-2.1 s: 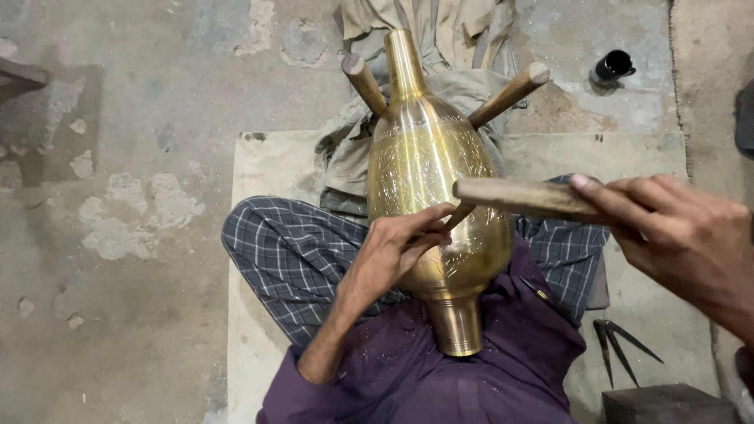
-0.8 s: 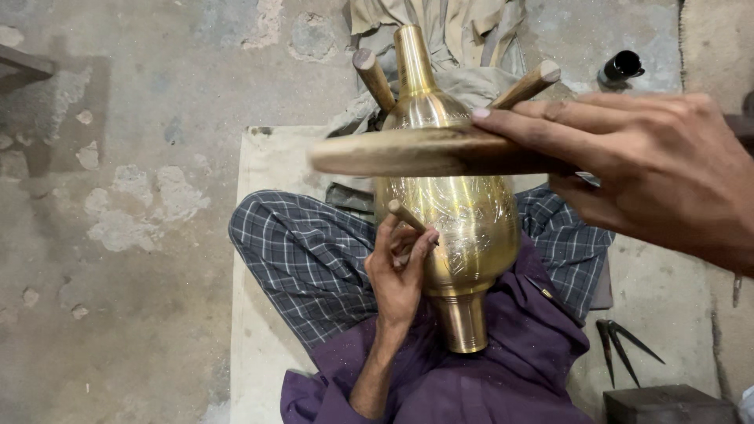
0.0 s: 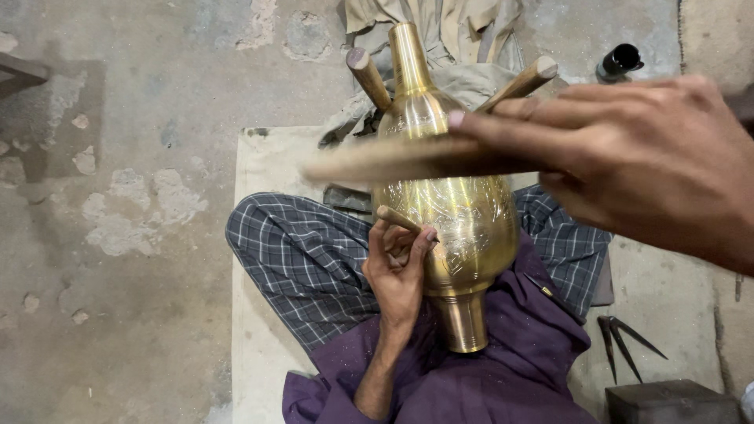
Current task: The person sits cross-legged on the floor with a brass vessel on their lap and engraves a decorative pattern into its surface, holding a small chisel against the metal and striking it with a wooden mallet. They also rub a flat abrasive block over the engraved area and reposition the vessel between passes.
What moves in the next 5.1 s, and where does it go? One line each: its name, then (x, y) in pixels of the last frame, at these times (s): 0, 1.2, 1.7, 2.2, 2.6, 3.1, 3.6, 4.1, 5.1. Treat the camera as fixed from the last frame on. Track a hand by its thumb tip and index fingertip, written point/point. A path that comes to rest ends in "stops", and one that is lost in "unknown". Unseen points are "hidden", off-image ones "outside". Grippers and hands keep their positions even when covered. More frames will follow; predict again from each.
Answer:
flat wooden mallet stick: (507, 148) (555, 168) (611, 195) (576, 261) (626, 306) (628, 344) (636, 330) (619, 373) (536, 167)
small engraving chisel: (408, 225) (425, 218) (456, 223) (483, 247) (484, 259) (487, 271) (490, 271) (479, 279) (413, 221)
left hand: (425, 234)/(396, 210) (431, 235)/(419, 201) (441, 241)/(457, 206) (449, 236)/(482, 236) (450, 252)/(483, 246) (450, 254)/(487, 252) (455, 257)/(494, 253) (441, 258)/(484, 259) (428, 234)/(410, 207)
right hand: (542, 157)/(481, 131) (590, 179)/(539, 148) (602, 246)/(633, 196) (590, 301)/(604, 261) (580, 313)/(610, 292) (580, 320)/(603, 299) (591, 315)/(619, 299) (577, 320)/(605, 303) (591, 196)/(544, 137)

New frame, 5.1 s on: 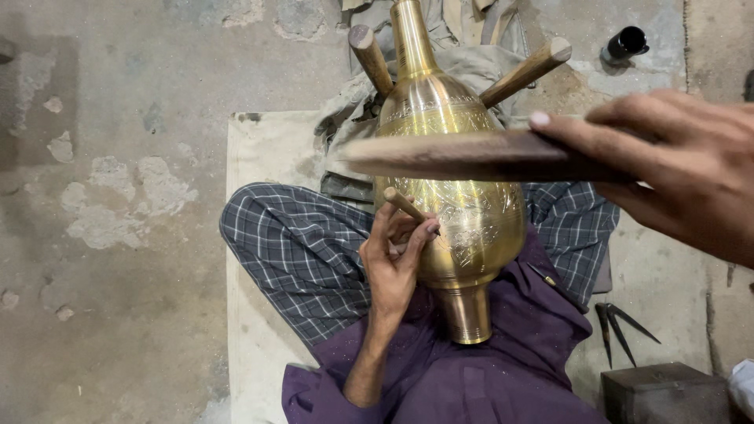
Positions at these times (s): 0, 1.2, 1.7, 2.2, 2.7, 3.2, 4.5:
flat wooden mallet stick: (542, 155) (523, 148) (517, 142) (578, 168) (586, 244) (659, 306) (546, 161)
small engraving chisel: (412, 211) (412, 221) (410, 219) (444, 215) (485, 239) (488, 259) (415, 225)
left hand: (428, 224)/(409, 197) (425, 229)/(407, 206) (426, 229)/(406, 210) (446, 231)/(443, 187) (455, 252)/(496, 234) (448, 248)/(486, 245) (429, 230)/(419, 217)
right hand: (596, 185)/(552, 125) (529, 157)/(474, 130) (532, 148)/(465, 115) (615, 193)/(590, 121) (609, 268)/(598, 227) (602, 278)/(637, 258) (586, 166)/(520, 134)

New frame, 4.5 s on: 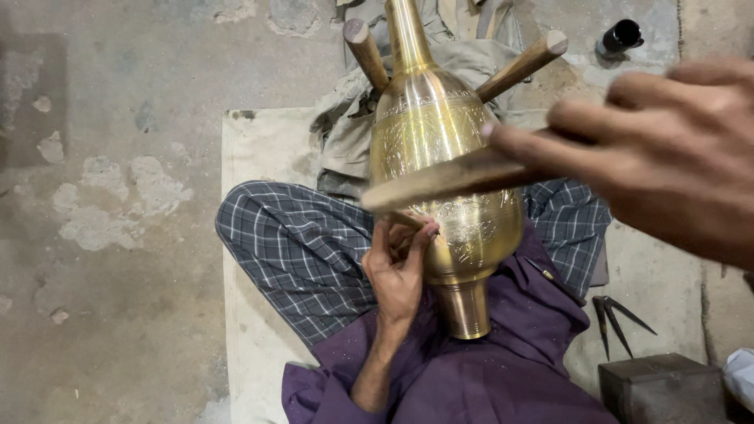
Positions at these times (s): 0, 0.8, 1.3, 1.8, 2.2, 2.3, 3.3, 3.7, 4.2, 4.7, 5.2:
flat wooden mallet stick: (542, 155) (519, 138) (524, 135) (523, 172) (570, 157) (575, 163) (572, 177) (591, 140) (597, 149) (589, 171) (601, 168)
small engraving chisel: (412, 221) (413, 220) (410, 221) (414, 236) (438, 214) (445, 211) (442, 214) stops
left hand: (426, 226)/(416, 214) (427, 226)/(412, 214) (423, 229)/(399, 206) (429, 237)/(409, 223) (442, 228)/(436, 190) (443, 231)/(444, 190) (440, 232)/(439, 194) (435, 233)/(439, 196) (440, 234)/(437, 197) (441, 235)/(444, 194) (438, 234)/(440, 199)
right hand: (582, 159)/(516, 129) (525, 145)/(460, 118) (505, 156)/(440, 127) (544, 173)/(465, 157) (604, 187)/(563, 133) (611, 194)/(576, 143) (617, 186)/(575, 148) (612, 184)/(583, 131) (624, 195)/(595, 160) (640, 203)/(603, 147) (639, 205)/(608, 142)

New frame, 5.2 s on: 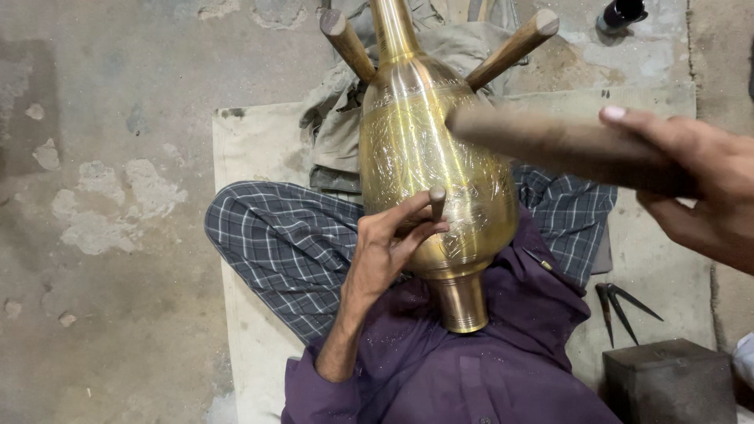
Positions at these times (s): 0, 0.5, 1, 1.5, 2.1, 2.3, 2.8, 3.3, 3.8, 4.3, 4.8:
flat wooden mallet stick: (601, 153) (590, 152) (559, 165) (559, 155) (553, 171) (546, 153) (545, 157) (546, 160) (545, 142) (562, 168) (571, 218)
small engraving chisel: (437, 210) (439, 209) (440, 209) (440, 209) (443, 208) (443, 209) (444, 217) (444, 209) (446, 218) (396, 208) (405, 254)
left hand: (435, 227)/(435, 191) (436, 227)/(436, 191) (436, 227)/(437, 195) (437, 229)/(437, 192) (437, 230)/(437, 194) (438, 228)/(439, 191) (437, 234)/(439, 205) (436, 230)/(438, 192) (439, 236)/(440, 207) (402, 219)/(400, 202) (413, 284)/(405, 252)
right hand: (642, 190)/(607, 126) (649, 181)/(621, 114) (606, 177)/(559, 127) (615, 180)/(576, 118) (600, 186)/(557, 143) (596, 179)/(557, 127) (602, 186)/(553, 145) (609, 173)/(567, 124) (606, 188)/(566, 129) (608, 188)/(593, 136) (560, 245)/(584, 210)

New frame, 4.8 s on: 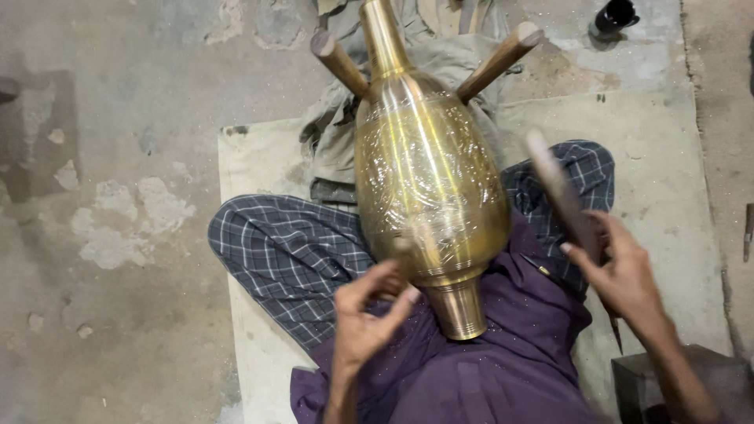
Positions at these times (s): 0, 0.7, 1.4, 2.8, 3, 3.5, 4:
flat wooden mallet stick: (575, 221) (547, 234) (602, 213) (580, 218) (576, 220) (549, 191) (530, 167)
small engraving chisel: (405, 261) (383, 235) (376, 201) (371, 200) (394, 209) (413, 213) (409, 220)
left hand: (415, 292)/(406, 260) (396, 254)/(390, 228) (389, 217)/(362, 181) (385, 216)/(362, 182) (403, 224)/(378, 183) (419, 233)/(408, 192) (414, 234)/(408, 200)
right hand: (565, 249)/(589, 213) (557, 255)/(560, 224) (569, 258)/(578, 225) (558, 266)/(568, 229) (560, 262)/(573, 210) (564, 231)/(553, 170) (581, 213)/(540, 145)

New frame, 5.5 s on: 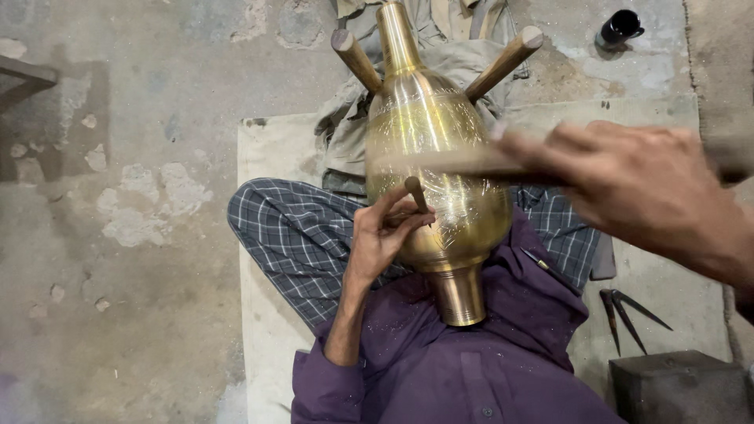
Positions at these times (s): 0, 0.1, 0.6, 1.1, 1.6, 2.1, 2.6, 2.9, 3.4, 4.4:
flat wooden mallet stick: (554, 165) (554, 160) (546, 153) (540, 149) (554, 164) (561, 147) (562, 154) (561, 150) stops
small engraving chisel: (419, 200) (420, 199) (421, 199) (424, 201) (428, 203) (427, 198) (432, 196) (432, 195) stops
left hand: (420, 217)/(412, 179) (420, 213)/(411, 175) (423, 215)/(420, 183) (425, 217)/(421, 181) (427, 214)/(426, 185) (428, 213)/(427, 180) (430, 211)/(427, 178) stops
right hand: (557, 176)/(515, 134) (570, 171)/(523, 139) (567, 174)/(524, 132) (586, 176)/(547, 120) (572, 175)/(531, 134) (594, 176)/(553, 131) (583, 168)/(539, 126) (579, 168)/(536, 125) (596, 169)/(555, 126) (572, 162)/(525, 114)

